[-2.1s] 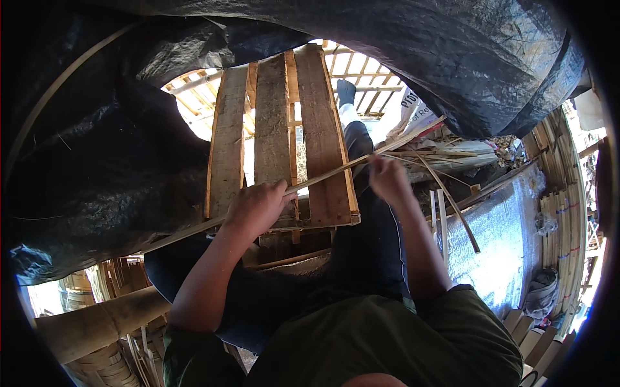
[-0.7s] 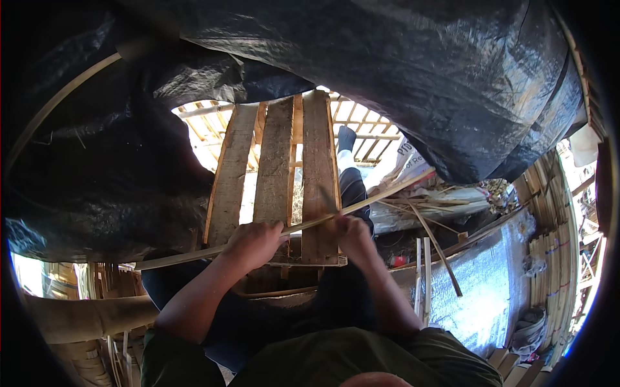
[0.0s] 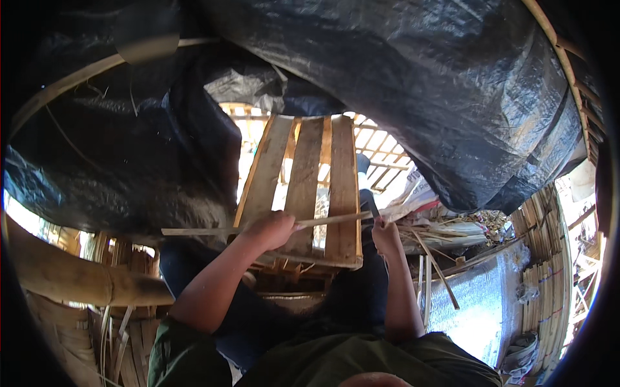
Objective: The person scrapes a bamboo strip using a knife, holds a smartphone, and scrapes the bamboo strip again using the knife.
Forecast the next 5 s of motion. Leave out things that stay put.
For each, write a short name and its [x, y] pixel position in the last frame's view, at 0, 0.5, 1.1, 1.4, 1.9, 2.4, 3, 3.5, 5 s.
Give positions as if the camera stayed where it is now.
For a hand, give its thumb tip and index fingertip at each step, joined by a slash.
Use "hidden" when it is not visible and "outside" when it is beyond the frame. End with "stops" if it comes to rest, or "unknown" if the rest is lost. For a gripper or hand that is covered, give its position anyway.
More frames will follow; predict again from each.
long bamboo strip: [305, 223] [311, 227] [316, 225] [320, 224] [322, 231] [327, 229] [329, 230] [328, 229] [311, 211]
knife with pink handle: [376, 215] [360, 212] [375, 215] [380, 212] [367, 222] [341, 223] [393, 207] [386, 210] [372, 191]
left hand: [302, 227]/[284, 227] [309, 232]/[292, 230] [311, 230]/[296, 228] [314, 229]/[298, 225] [314, 239]/[303, 234] [317, 238]/[309, 233] [322, 238]/[313, 234] [320, 236]/[311, 233] [302, 221]/[283, 223]
right hand: [377, 216]/[373, 232] [367, 215]/[365, 229] [377, 215]/[369, 230] [382, 216]/[379, 230] [370, 223]/[367, 235] [348, 228]/[361, 233] [395, 208]/[395, 226] [382, 214]/[379, 228] [377, 195]/[377, 211]

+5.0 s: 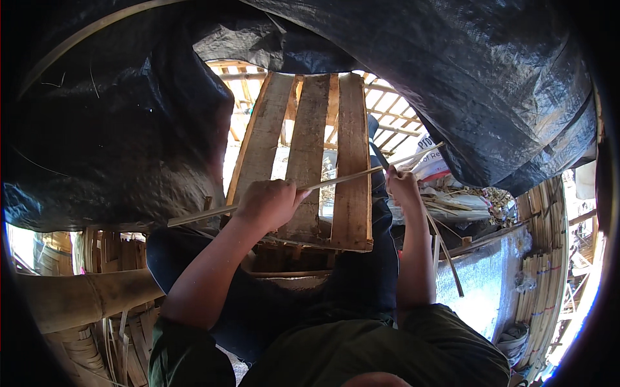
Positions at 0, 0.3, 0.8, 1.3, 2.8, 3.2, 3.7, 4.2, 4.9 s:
long bamboo strip: [314, 187] [315, 188] [318, 195] [320, 196] [331, 195] [319, 198] stops
knife with pink handle: [384, 162] [363, 168] [345, 176] [357, 174] [375, 172] [369, 166] [355, 179] [364, 177] [347, 180]
left hand: [304, 198]/[281, 200] [304, 201]/[285, 199] [304, 203]/[293, 200] [311, 207]/[297, 202] [326, 207]/[309, 204] [310, 209]/[293, 206] [308, 209]/[295, 204] [309, 209]/[302, 198] [308, 211]/[293, 207]
right hand: [389, 166]/[388, 184] [373, 170]/[374, 185] [358, 180]/[359, 189] [363, 177]/[365, 193] [378, 175]/[381, 189] [366, 172]/[380, 193] [370, 184]/[374, 196] [367, 183]/[368, 196] [360, 182]/[362, 199]

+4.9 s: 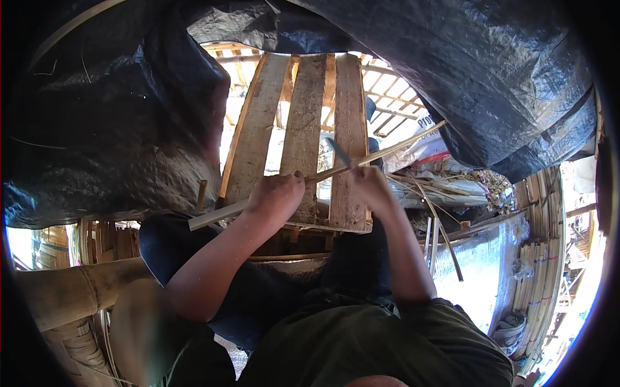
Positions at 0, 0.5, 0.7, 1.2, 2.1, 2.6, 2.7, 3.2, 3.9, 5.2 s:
long bamboo strip: [318, 177] [316, 175] [318, 176] [317, 174] [307, 165] [333, 162] [335, 163] [347, 168] [339, 171] [334, 173]
knife with pink handle: [345, 158] [329, 161] [341, 158] [360, 155] [384, 154] [378, 155] [371, 155] [404, 149] [404, 162] [386, 157]
left hand: [305, 190]/[290, 186] [305, 188]/[290, 185] [307, 185]/[292, 185] [301, 184]/[289, 184] [236, 169]/[243, 158] [287, 177]/[288, 159] [294, 178]/[293, 162] [317, 173]/[315, 167] [318, 178]/[305, 168] [323, 181]/[311, 174]
right hand: [358, 160]/[360, 178] [341, 165]/[349, 181] [348, 164]/[353, 180] [358, 162]/[361, 179] [390, 165]/[395, 157] [387, 164]/[387, 156] [384, 164]/[384, 157] [403, 161]/[397, 169] [408, 168]/[403, 187] [391, 161]/[385, 181]

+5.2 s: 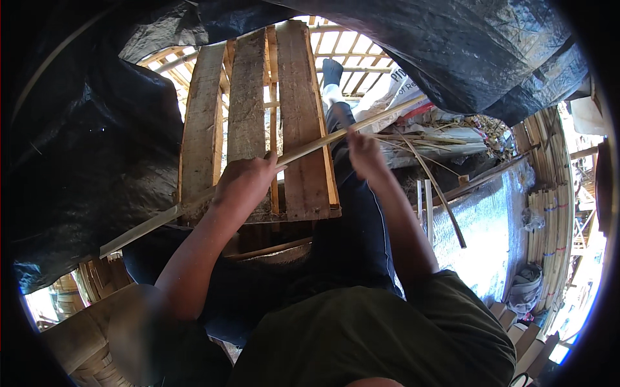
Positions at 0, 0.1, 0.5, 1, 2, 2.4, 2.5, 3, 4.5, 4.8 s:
knife with pink handle: [346, 124] [336, 130] [341, 128] [335, 131] [353, 118] [346, 121] [341, 125] [321, 129] [305, 140] [299, 146]
left hand: [275, 170]/[261, 166] [276, 170]/[262, 165] [268, 170]/[265, 166] [265, 171]/[271, 158] [280, 168]/[269, 166] [279, 170]/[268, 168] stops
right hand: [353, 127]/[352, 151] [350, 128]/[349, 150] [347, 131]/[348, 153] [337, 137]/[337, 153] [350, 126]/[351, 146] [352, 127]/[355, 142] [349, 128]/[352, 146] [343, 130]/[344, 152] [323, 141]/[328, 159] [321, 145]/[326, 160]

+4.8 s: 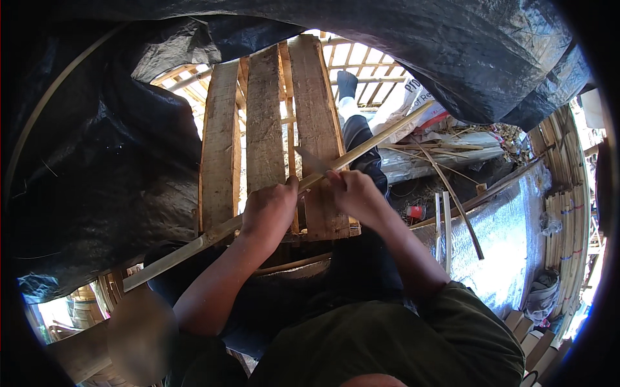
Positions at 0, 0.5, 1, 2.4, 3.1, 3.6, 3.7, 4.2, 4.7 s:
knife with pink handle: [321, 166] [346, 151] [391, 131] [363, 135] [368, 135] [371, 138] [376, 138] [365, 137] [368, 143]
right hand: [342, 165]/[347, 179] [352, 159]/[355, 174] [385, 136]/[387, 158] [382, 137]/[384, 156] [378, 139]/[377, 156] [379, 142]/[375, 160] [380, 144]/[375, 158] [377, 146]/[371, 156] [373, 146]/[366, 159]

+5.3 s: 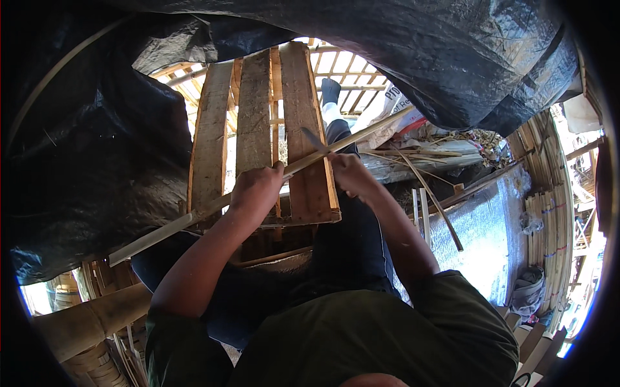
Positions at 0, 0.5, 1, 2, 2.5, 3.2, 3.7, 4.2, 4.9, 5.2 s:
knife with pink handle: [320, 146] [320, 146] [393, 158] [378, 146] [389, 144] [355, 129] [355, 134] [359, 129] [367, 128] [355, 131]
left hand: [272, 178]/[272, 174] [280, 179]/[275, 176] [284, 178]/[271, 174] [284, 178]/[268, 177] [283, 178]/[266, 177] [284, 179]/[269, 174] [285, 177]/[269, 174] [288, 175]/[271, 175] [285, 171]/[268, 178] [285, 171]/[267, 178]
right hand: [338, 152]/[334, 160] [338, 153]/[335, 167] [393, 171]/[381, 177] [380, 148]/[376, 150] [377, 144]/[372, 139] [365, 129]/[365, 150] [362, 134]/[360, 155] [356, 135]/[355, 158] [364, 130]/[364, 152] [362, 131]/[362, 153]

